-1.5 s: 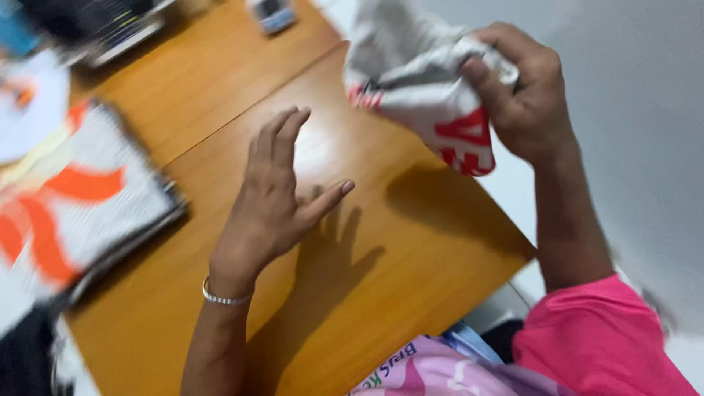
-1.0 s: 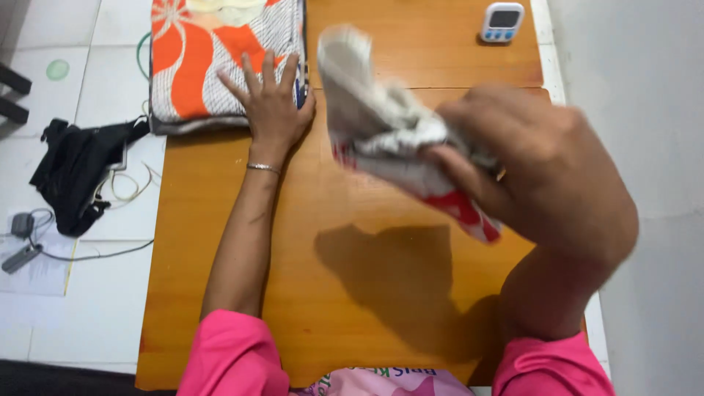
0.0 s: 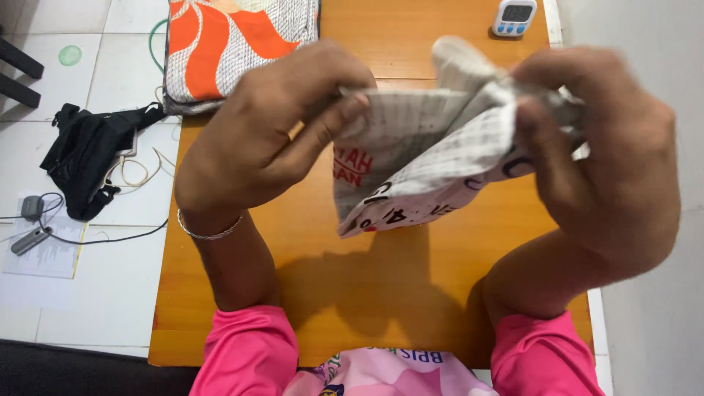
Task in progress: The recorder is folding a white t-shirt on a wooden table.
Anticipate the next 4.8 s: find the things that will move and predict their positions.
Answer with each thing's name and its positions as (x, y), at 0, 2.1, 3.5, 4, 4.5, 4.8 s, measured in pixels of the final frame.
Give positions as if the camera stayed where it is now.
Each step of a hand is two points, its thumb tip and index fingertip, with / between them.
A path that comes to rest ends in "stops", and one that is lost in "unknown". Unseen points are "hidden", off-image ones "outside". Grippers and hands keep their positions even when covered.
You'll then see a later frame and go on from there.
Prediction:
white t-shirt with red UREA print: (435, 154) (269, 268) (523, 180) (514, 205) (364, 132) (378, 128)
left hand: (360, 105)/(359, 100) (171, 252)/(114, 204) (493, 259)/(509, 136) (445, 210)/(440, 196) (253, 12)/(246, 22) (252, 35)/(230, 49)
right hand: (499, 116)/(516, 85) (582, 247)/(568, 189) unknown

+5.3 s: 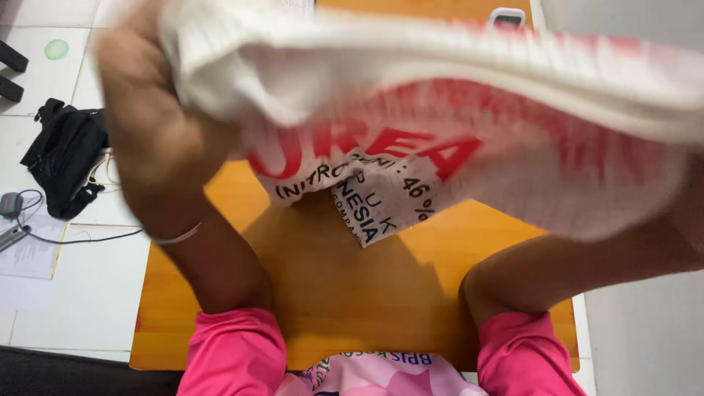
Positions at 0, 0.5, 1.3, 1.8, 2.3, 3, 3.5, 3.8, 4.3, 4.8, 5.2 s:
white t-shirt with red UREA print: (385, 126) (364, 307) (378, 313) (383, 292) (379, 300) (347, 215) (351, 162) (350, 168) (361, 176) (359, 178) (362, 167)
left hand: (273, 126)/(265, 82) (270, 394)/(320, 345) (331, 300)/(352, 279) (264, 289)/(270, 270) (216, 242)/(216, 215) (219, 134)/(217, 124) (212, 61)/(186, 41) (282, 192)/(248, 193) (354, 258)/(344, 230) (371, 263)/(368, 290) (312, 209)/(340, 215)

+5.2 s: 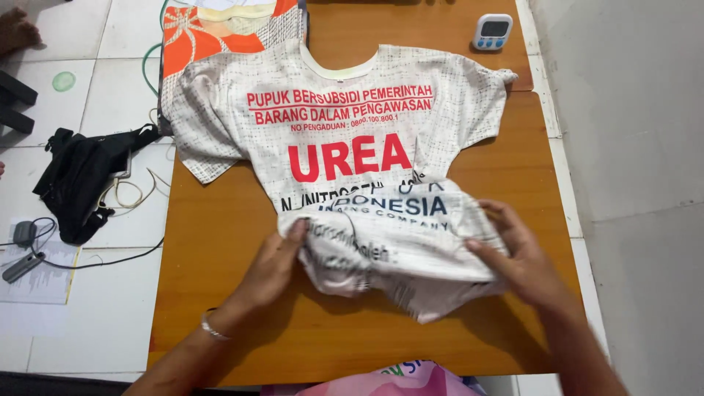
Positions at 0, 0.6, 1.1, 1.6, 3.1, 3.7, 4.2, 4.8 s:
white t-shirt with red UREA print: (354, 181) (358, 215) (361, 241) (374, 219) (378, 209) stops
left hand: (305, 224)/(334, 229) (279, 378)/(261, 374) (328, 293)/(318, 271) (415, 156)/(400, 109) (488, 122)/(486, 79) (440, 117)/(428, 52) (480, 126)/(476, 74) (426, 99)/(410, 70)
right hand: (468, 244)/(471, 208) (505, 356)/(502, 358) (496, 220)/(504, 197) (516, 111)/(530, 102) (521, 74)/(523, 54) (509, 128)/(518, 117) (481, 94)/(486, 70) (470, 102)/(488, 74)

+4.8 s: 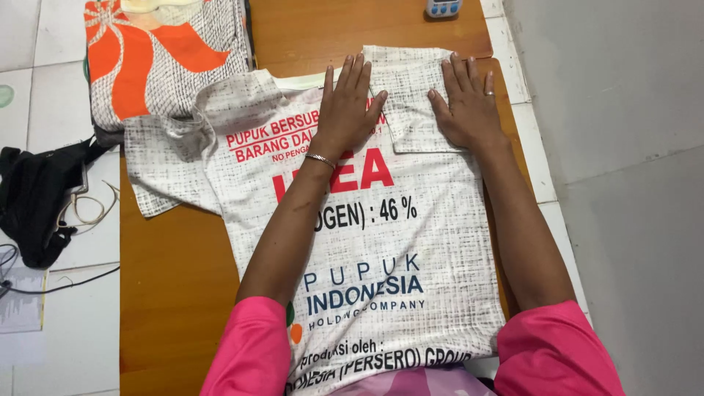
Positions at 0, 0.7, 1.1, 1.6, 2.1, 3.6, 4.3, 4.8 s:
white t-shirt with red UREA print: (352, 215) (355, 212) (352, 211) (350, 219) (349, 219) (330, 229) (321, 229) (328, 231)
left hand: (384, 93)/(364, 61) (378, 78)/(373, 75) (375, 78)/(371, 72) (420, 118)/(415, 82) (386, 128)/(368, 83) (147, 184)/(104, 162) (267, 224)/(254, 200) (237, 215)/(212, 207)
right hand: (431, 92)/(447, 58) (401, 144)/(408, 137) (395, 146)/(402, 141) (416, 104)/(426, 68) (412, 105)/(427, 72) (225, 152)/(209, 122) (207, 118)/(181, 95) (199, 120)/(201, 89)

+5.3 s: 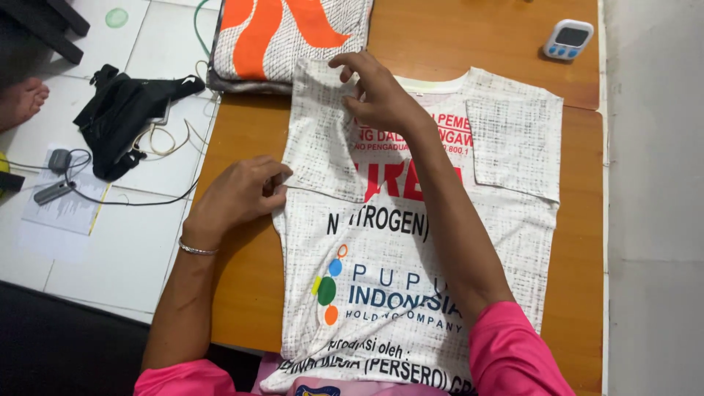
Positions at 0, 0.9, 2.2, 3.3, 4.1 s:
white t-shirt with red UREA print: (401, 225) (401, 217) (395, 214) (403, 210) (399, 210)
left hand: (284, 190)/(287, 172) (353, 205)/(350, 183) (349, 205)/(346, 181) stops
right hand: (350, 101)/(334, 66) outside outside outside outside

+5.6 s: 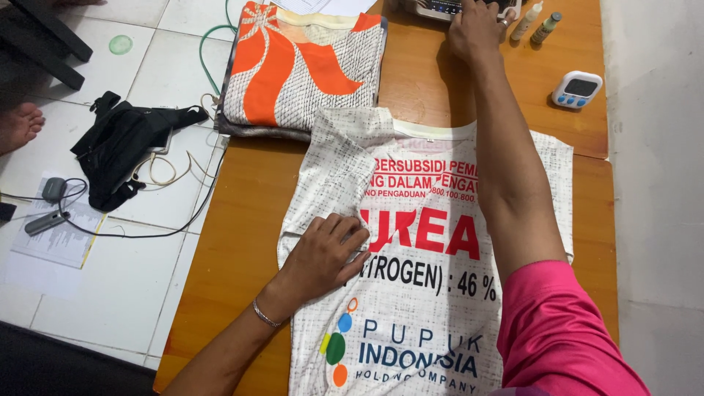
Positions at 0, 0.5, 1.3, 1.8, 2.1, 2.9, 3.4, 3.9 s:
left hand: (367, 258)/(364, 234) (367, 257)/(363, 234) (367, 258)/(364, 233) (367, 257)/(364, 232) (367, 258)/(364, 231) (365, 251)/(362, 241) (371, 265)/(380, 248) (383, 264)/(383, 222)
right hand: (462, 15)/outside (464, 12)/outside (462, 13)/outside (463, 17)/outside (450, 41)/(454, 2) (367, 160)/(376, 152) (372, 140)/(377, 125) (379, 142)/(387, 137)

